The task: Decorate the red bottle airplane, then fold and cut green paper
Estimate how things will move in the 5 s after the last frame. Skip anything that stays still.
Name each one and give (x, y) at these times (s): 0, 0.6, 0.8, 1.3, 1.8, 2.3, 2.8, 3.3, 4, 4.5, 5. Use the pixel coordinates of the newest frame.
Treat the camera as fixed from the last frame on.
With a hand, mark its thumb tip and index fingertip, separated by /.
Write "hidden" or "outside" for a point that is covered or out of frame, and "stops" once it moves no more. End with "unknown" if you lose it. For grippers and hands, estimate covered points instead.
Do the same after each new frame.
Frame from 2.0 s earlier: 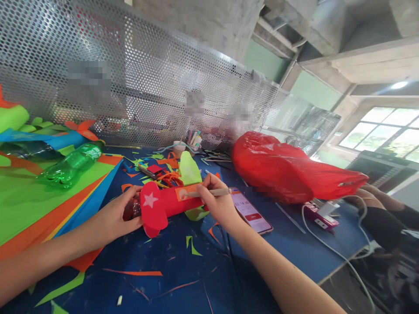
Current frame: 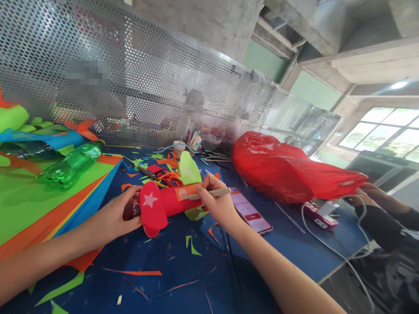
gray marker pen: (208, 194) (207, 194) (208, 194) (206, 194) (207, 195) (206, 194) (208, 194) (208, 193) (220, 186) (216, 188) (215, 189)
right hand: (197, 187)/(206, 193) (195, 186)/(204, 193) (196, 185)/(205, 192) (194, 186)/(203, 193) (195, 187)/(204, 194) (194, 186)/(203, 193) (197, 186)/(206, 193) (197, 185)/(206, 192) (209, 173)/(212, 181) (203, 178)/(212, 187) (203, 181)/(211, 186)

